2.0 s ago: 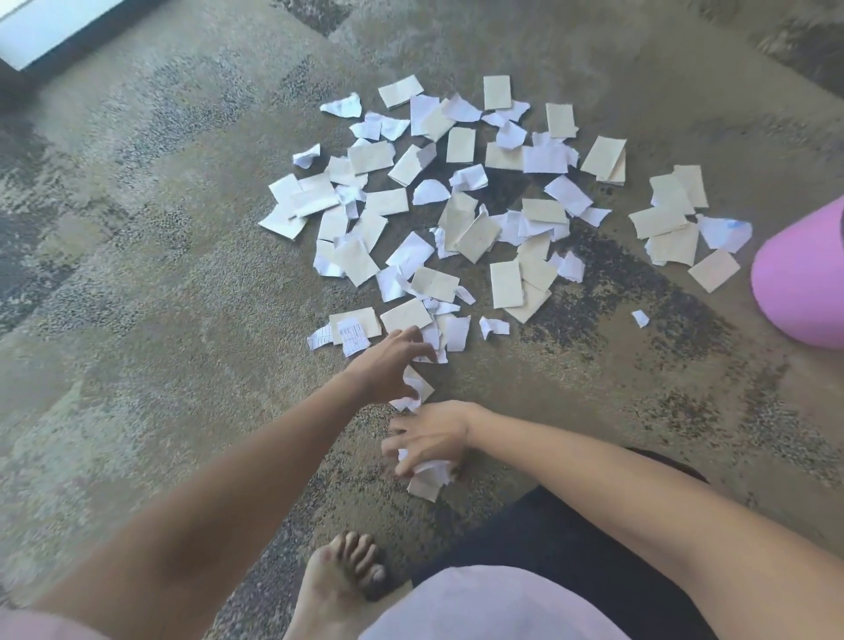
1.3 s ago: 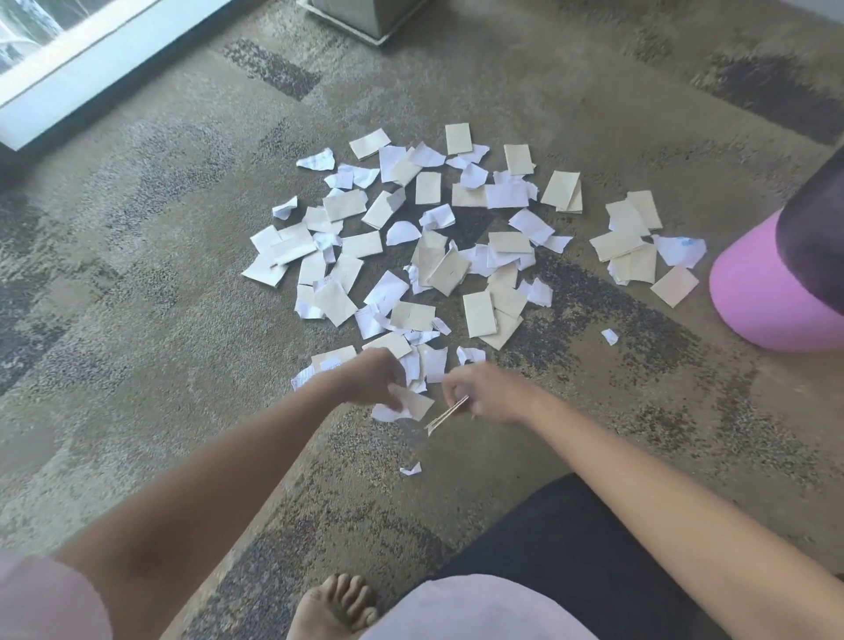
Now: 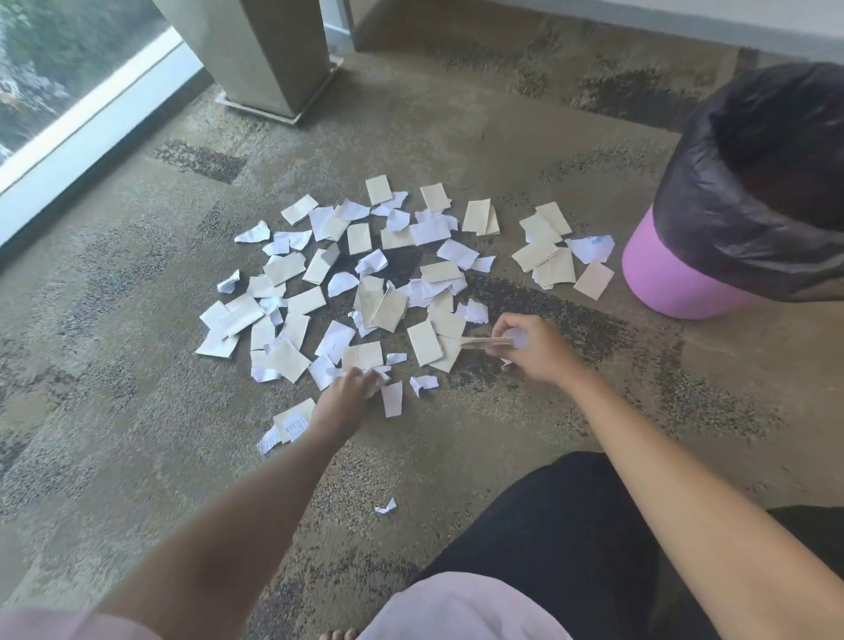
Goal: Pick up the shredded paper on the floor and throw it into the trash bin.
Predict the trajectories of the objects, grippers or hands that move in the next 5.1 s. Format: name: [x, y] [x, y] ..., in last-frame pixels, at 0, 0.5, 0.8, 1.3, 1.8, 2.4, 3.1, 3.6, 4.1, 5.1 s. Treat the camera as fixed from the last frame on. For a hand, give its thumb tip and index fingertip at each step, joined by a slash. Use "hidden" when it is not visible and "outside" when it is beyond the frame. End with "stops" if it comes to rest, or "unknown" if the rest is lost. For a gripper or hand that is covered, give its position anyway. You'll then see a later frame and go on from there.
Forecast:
handful of paper scraps: [494, 340] [565, 270] [722, 144] [798, 199] [773, 207] hidden hidden hidden hidden hidden
handful of paper scraps: [376, 379] [443, 333] [562, 240] [826, 112] hidden hidden hidden hidden hidden hidden
small crumpled white paper scrap: [385, 507] [385, 507] [385, 507] [385, 507] [385, 507] [385, 507] [390, 507] [401, 494] hidden hidden
left hand: [359, 391]/[373, 374] [439, 328]/[450, 326] [574, 228]/[587, 221] [795, 141]/[815, 123] [801, 119]/[801, 95] [435, 452]/[451, 432] [378, 516]/[397, 501] [396, 496]/[401, 496] [411, 416]/[415, 415] [357, 338]/[369, 336]
right hand: [489, 350]/[499, 346] [550, 275]/[555, 273] [713, 155]/[724, 161] [807, 188]/outside outside [653, 220]/[649, 198] [548, 357]/[547, 333] [553, 349]/[537, 339] [426, 399]/[402, 381] [416, 379]/[416, 321]

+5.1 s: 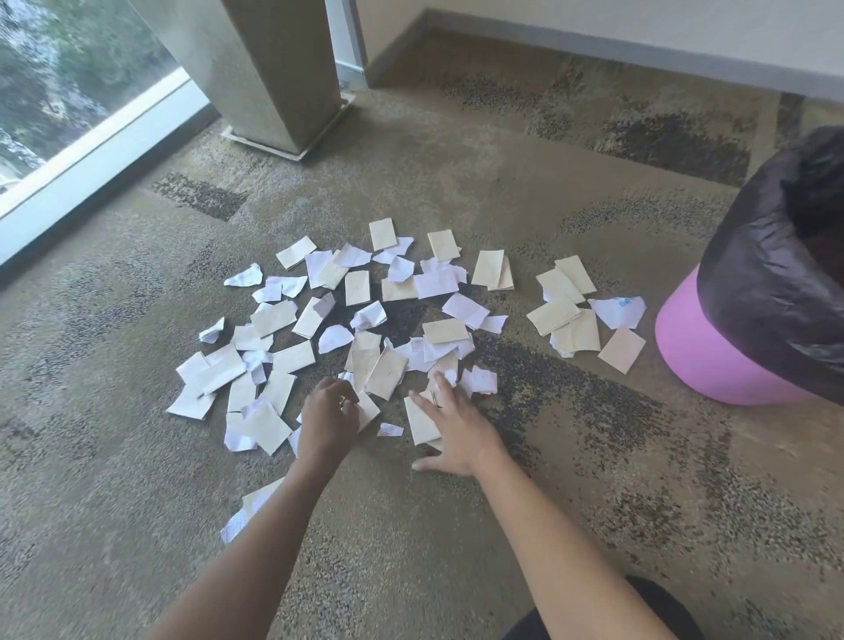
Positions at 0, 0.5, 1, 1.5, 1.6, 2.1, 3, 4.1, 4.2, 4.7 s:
handful of paper scraps: [427, 416] [436, 423] [513, 350] outside hidden hidden hidden hidden hidden hidden
handful of paper scraps: [373, 367] [373, 367] [373, 367] [373, 367] [373, 367] [371, 359] [387, 367] [396, 372] [401, 372] [493, 310]
handful of paper scraps: [440, 343] [440, 343] [440, 343] [440, 343] [440, 343] [440, 343] [435, 345] [474, 419] [480, 431] [601, 352]
left hand: [345, 409]/[358, 408] [393, 437]/[399, 403] [355, 438]/[384, 412] [364, 436]/[378, 439] [368, 437]/[376, 443] [377, 368]/[376, 342] [396, 396]/[389, 341] [400, 386]/[390, 351] [410, 382]/[395, 349] [522, 304]/[500, 284]
right hand: [411, 461]/[415, 388] [456, 445]/[443, 424] [522, 341]/[511, 321] outside outside [830, 233]/outside [452, 404]/[416, 324] [501, 410]/[481, 403] [505, 418]/[484, 413] [607, 354]/[616, 339]

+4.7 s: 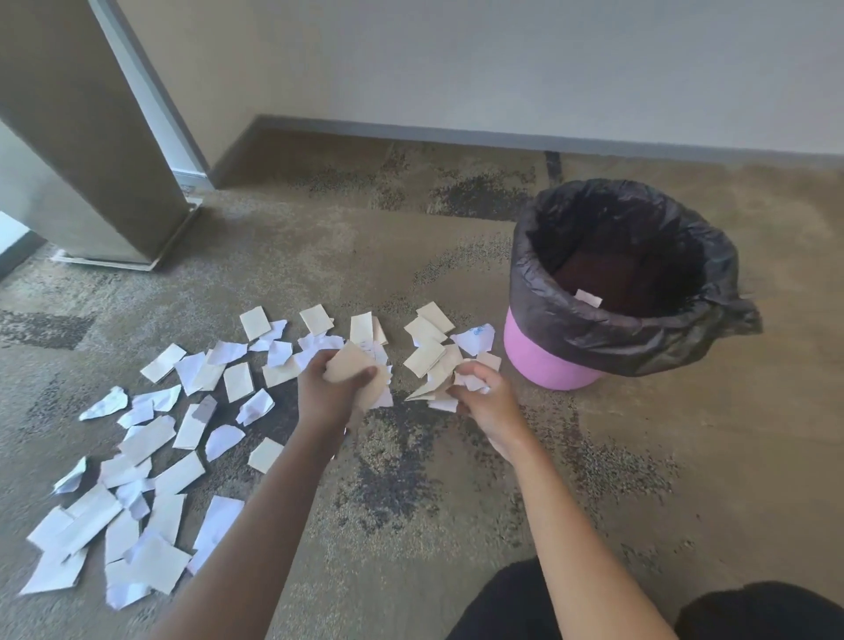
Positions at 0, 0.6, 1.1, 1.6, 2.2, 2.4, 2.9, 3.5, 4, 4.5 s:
handful of paper scraps: [357, 373] [561, 233] hidden hidden hidden hidden hidden hidden hidden hidden
handful of paper scraps: [448, 384] [640, 267] hidden hidden hidden hidden hidden hidden hidden hidden
handful of beige paper scraps: [266, 455] [266, 455] [266, 455] [266, 455] [266, 455] [266, 455] [266, 455] [285, 443] [368, 357] [372, 335]
handful of paper scraps: [430, 339] [430, 339] [430, 339] [430, 339] [430, 339] [430, 339] [430, 339] [430, 339] [427, 342] [431, 365]
left hand: [376, 363]/[354, 352] [578, 237]/[549, 217] [564, 266]/[559, 242] [412, 329]/[413, 301] [279, 423]/[272, 416] [294, 466]/[273, 435] [278, 476]/[279, 434] [295, 453]/[292, 440] [377, 362]/[374, 359] [375, 378]/[377, 314]
right hand: [453, 385]/[454, 371] [647, 272]/[647, 257] [651, 299]/[677, 252] [569, 320]/[573, 292] [384, 390]/[378, 374] [351, 443]/[344, 418] [321, 450]/[292, 430] [339, 424]/[345, 426] [416, 336]/[419, 337] [423, 386]/[426, 383]

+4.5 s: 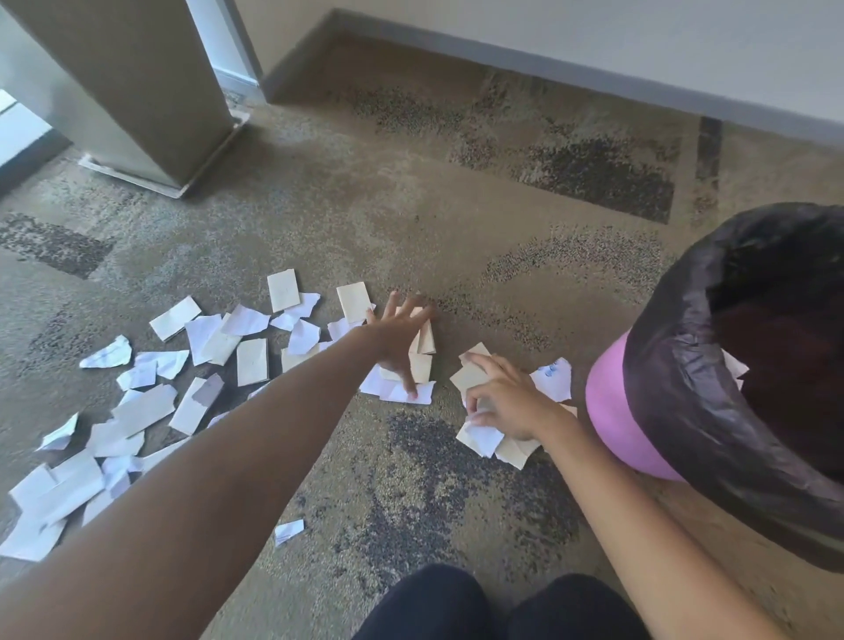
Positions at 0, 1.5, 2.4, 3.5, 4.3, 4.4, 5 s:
handful of beige paper scraps: [419, 359] [385, 390] outside hidden hidden hidden hidden
handful of paper scraps: [487, 406] [491, 441] outside hidden hidden hidden hidden
bunch of beige paper scraps: hidden [469, 507] [469, 507] [469, 507] [470, 467] [475, 433] [486, 418]
white and beige paper scraps: [555, 387] [555, 387] [555, 387] [555, 387] [542, 389] [534, 381] [526, 397]
left hand: [412, 400]/[430, 311] [377, 395]/[408, 364] [764, 335]/[839, 263] [482, 537]/[472, 464] [473, 472]/[469, 452] [475, 440]/[472, 425] [474, 438]/[483, 372]
right hand: [470, 423]/[475, 420] [488, 426]/[500, 411] outside [527, 450]/[542, 416] [549, 409]/[555, 398] [536, 395]/[540, 385] [522, 408]/[527, 409]

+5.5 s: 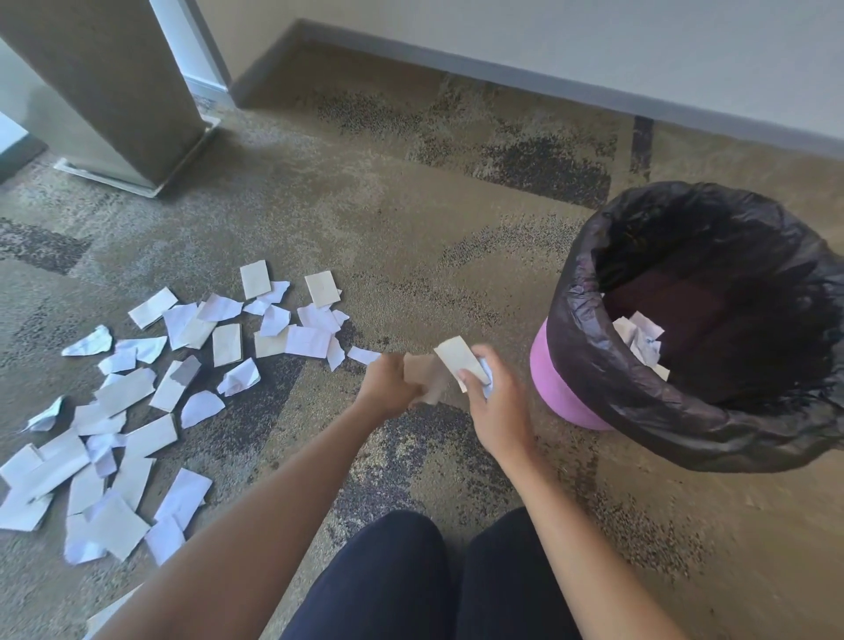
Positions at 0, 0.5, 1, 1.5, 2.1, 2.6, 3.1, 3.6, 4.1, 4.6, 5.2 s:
bunch of beige paper scraps: [427, 376] [652, 254] hidden hidden hidden hidden hidden hidden hidden hidden hidden
white and beige paper scraps: [464, 363] [774, 285] hidden hidden hidden hidden hidden hidden hidden hidden hidden
handful of paper scraps: [196, 323] [196, 323] [196, 323] [196, 323] [201, 319] [231, 347] [253, 354] [264, 355] [273, 359] [392, 291] [694, 271]
handful of paper scraps: [314, 330] [314, 330] [314, 330] [314, 330] [310, 327] [291, 336] [294, 374] [324, 411] [350, 432] [438, 385] [805, 325]
left hand: [417, 384]/[411, 371] [619, 294]/[623, 256] [415, 342]/[410, 318] [263, 388]/[196, 363] [261, 385]/[217, 305] [257, 387]/[237, 332] [257, 385]/[239, 335] [254, 386]/[228, 338] [257, 366]/[233, 349] [402, 299]/[395, 295] [686, 290]/[657, 257]
right hand: [468, 367]/[468, 351] [754, 306]/[811, 250] [596, 277]/[618, 251] [340, 353]/[352, 316] [283, 359]/[310, 279] [280, 368]/[284, 327] [294, 394]/[304, 367] [310, 419]/[324, 407] [333, 411]/[346, 412] [434, 354]/[457, 351] [807, 311]/[819, 298]

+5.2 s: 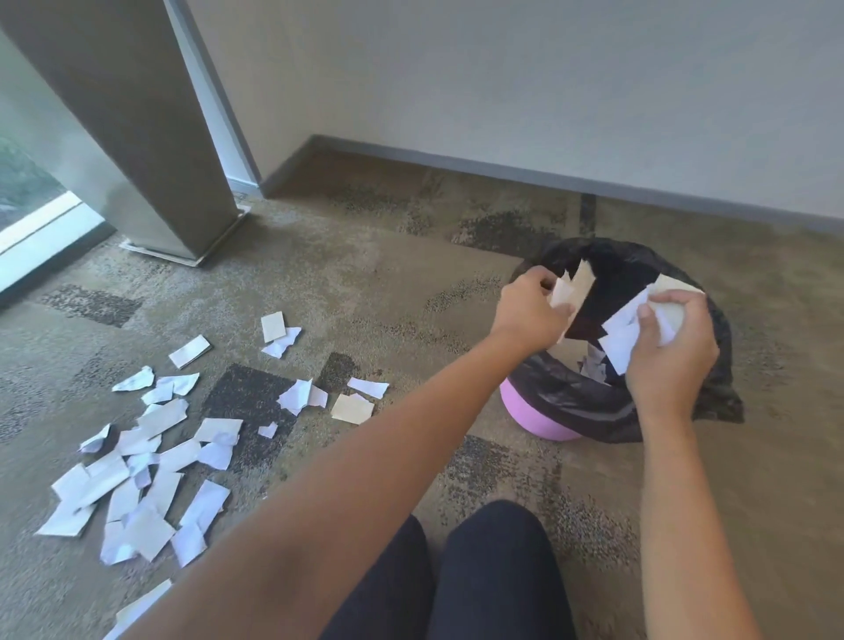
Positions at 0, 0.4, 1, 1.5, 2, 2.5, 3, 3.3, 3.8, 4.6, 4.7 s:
handful of paper scraps: [571, 290] [568, 354] hidden hidden hidden hidden hidden hidden hidden hidden hidden
handful of paper scraps: [646, 322] [597, 369] hidden hidden hidden hidden hidden hidden hidden hidden hidden
handful of paper scraps: [149, 521] [149, 521] [149, 521] [149, 521] [154, 514] [136, 509] [124, 518] [128, 498] [213, 501] [230, 484] [233, 482]
bunch of beige paper scraps: [202, 443] [202, 443] [202, 443] [202, 443] [187, 448] [171, 470] [148, 489] [178, 458] [265, 430] [337, 416] [347, 415]
left hand: [570, 303]/[554, 285] [532, 305]/[531, 293] [275, 403]/[269, 390] [161, 515]/[77, 508] [177, 517]/[104, 493] [159, 519]/[132, 516] [130, 524]/[124, 521] [135, 503]/[132, 494] [217, 498]/[209, 498] [222, 506]/[218, 506] [232, 506]/[223, 500]
right hand: [645, 312]/[651, 303] [633, 324]/[637, 304] [416, 341]/[412, 326] [244, 446]/[243, 422] [197, 490]/[201, 411] [153, 512]/[164, 445] [133, 510]/[154, 484] [159, 461]/[189, 437] [251, 432]/[269, 420] [335, 421]/[335, 407] [344, 420]/[345, 406]

